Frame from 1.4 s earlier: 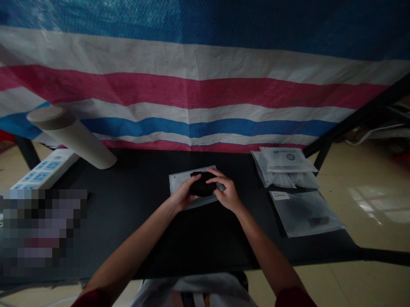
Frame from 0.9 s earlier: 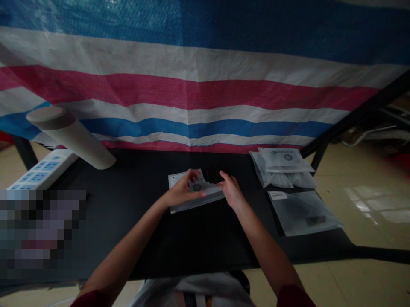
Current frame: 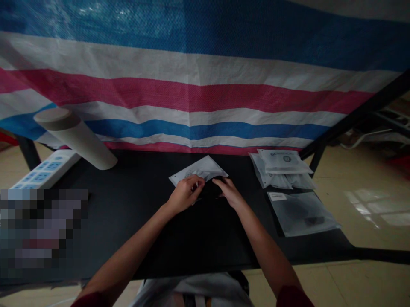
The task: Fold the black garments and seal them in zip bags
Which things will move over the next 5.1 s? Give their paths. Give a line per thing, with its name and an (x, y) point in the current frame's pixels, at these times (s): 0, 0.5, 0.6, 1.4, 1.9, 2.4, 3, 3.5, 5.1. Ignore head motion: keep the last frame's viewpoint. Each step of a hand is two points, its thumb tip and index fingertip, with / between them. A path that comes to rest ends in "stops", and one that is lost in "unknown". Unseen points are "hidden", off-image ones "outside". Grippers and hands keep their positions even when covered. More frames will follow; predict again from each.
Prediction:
frosted Rockbros zip bag: (199, 173) (202, 177) (203, 177) (199, 171) (195, 179) (219, 188) (225, 184) (304, 190) (300, 194)
left hand: (204, 185)/(206, 185) (212, 208)/(216, 189) (209, 202)/(214, 195) (204, 190)/(205, 192) (211, 201)/(215, 200) (224, 217)/(225, 219) (222, 216)/(222, 214) stops
right hand: (213, 180)/(211, 180) (217, 177)/(216, 173) (221, 175)/(220, 182) (205, 188)/(208, 194) (211, 183)/(212, 186) (238, 167)/(236, 171) (237, 179)/(235, 181) (320, 200)/(319, 202) unknown

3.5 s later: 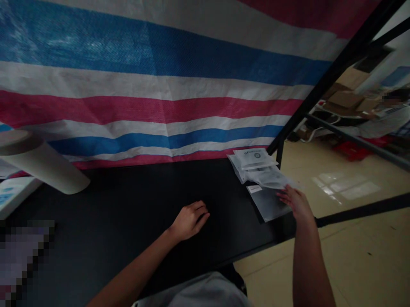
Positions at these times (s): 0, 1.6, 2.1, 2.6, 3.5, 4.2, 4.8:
frosted Rockbros zip bag: (255, 158) hidden (252, 154) (233, 170) (187, 207) (178, 199) (181, 190)
left hand: (208, 215)/(208, 217) (208, 215)/(208, 217) (208, 216)/(208, 219) (154, 176)/(163, 182) (190, 178)/(193, 178) (184, 176)/(183, 167) (183, 183)/(176, 171)

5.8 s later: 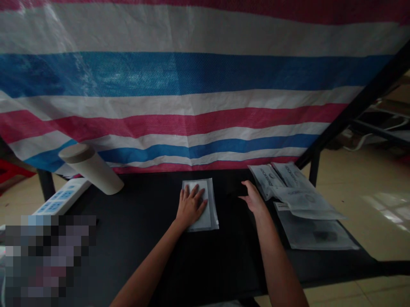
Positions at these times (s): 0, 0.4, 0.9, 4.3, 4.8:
frosted Rockbros zip bag: (200, 205) (200, 209) (199, 220) stops
black garment: hidden (217, 195) (200, 199) (206, 203) (195, 205)
left hand: (206, 201)/(205, 190) (190, 191)/(192, 187) (184, 200)/(176, 182) (196, 204)/(196, 196) (150, 196)/(141, 191)

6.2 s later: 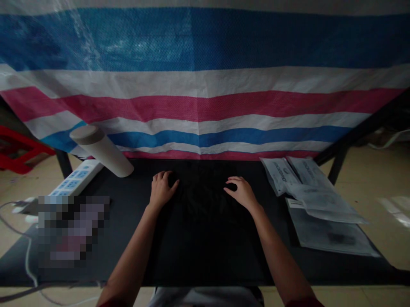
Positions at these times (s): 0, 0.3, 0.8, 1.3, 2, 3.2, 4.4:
black garment: (202, 192) (201, 193) (211, 191) (212, 194) (211, 183) (210, 192) (211, 195)
left hand: (177, 180)/(171, 172) (171, 182)/(158, 179) (205, 180)/(206, 175) (194, 217)/(199, 203) (190, 183)/(189, 181) (186, 191)/(186, 191) (190, 188)/(194, 185)
right hand: (225, 188)/(225, 184) (228, 187)/(228, 184) (229, 187)/(228, 184) (235, 205)/(235, 201) (236, 184)/(235, 183) (240, 190)/(238, 191) (242, 219)/(236, 212)

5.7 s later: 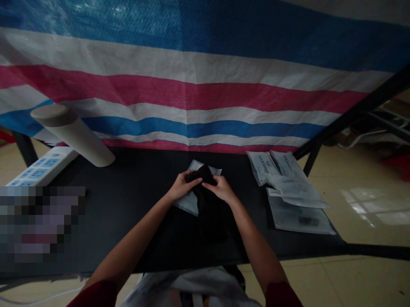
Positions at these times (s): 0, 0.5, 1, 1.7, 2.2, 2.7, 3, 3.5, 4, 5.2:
frosted Rockbros zip bag: (192, 193) (192, 193) (192, 193) (192, 193) (192, 193) (188, 169) (190, 164) (188, 170) (190, 183) (192, 179)
black garment: (208, 198) (200, 198) (200, 192) (200, 180) (204, 170) (205, 182) (205, 189) (208, 184) (207, 184) hidden
left hand: (203, 181)/(201, 175) (200, 185)/(199, 183) (198, 179)/(199, 170) (193, 171)/(198, 176) (202, 178)/(195, 168) (194, 182)/(195, 183) (196, 177)/(197, 178) (200, 181)/(201, 185) (204, 185)/(200, 194) (209, 197)/(209, 200)
right hand: (202, 184)/(202, 182) (204, 186)/(202, 183) (205, 182)/(204, 178) (210, 182)/(204, 175) (209, 174)/(210, 170) unknown

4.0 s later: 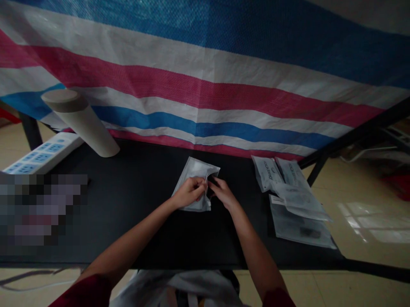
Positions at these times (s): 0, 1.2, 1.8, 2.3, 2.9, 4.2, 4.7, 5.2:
frosted Rockbros zip bag: (300, 201) (300, 201) (300, 201) (300, 201) (306, 202) (176, 232) (171, 230) (178, 241)
frosted Rockbros zip bag: (196, 182) (199, 179) (213, 210) (211, 202) (140, 162) (132, 157) stops
left hand: (209, 186)/(204, 194) (213, 198)/(212, 201) (226, 237)/(229, 239) (216, 231)/(224, 211) (165, 181)/(162, 170) (193, 176)/(191, 172) (164, 190)/(162, 193) (190, 195)/(191, 199)
right hand: (207, 181)/(205, 178) (212, 186)/(221, 183) (222, 178)/(230, 179) (221, 177)/(224, 179) (291, 205)/(294, 202) (209, 218)/(204, 215) (191, 210)/(190, 209) (195, 197)/(196, 204)

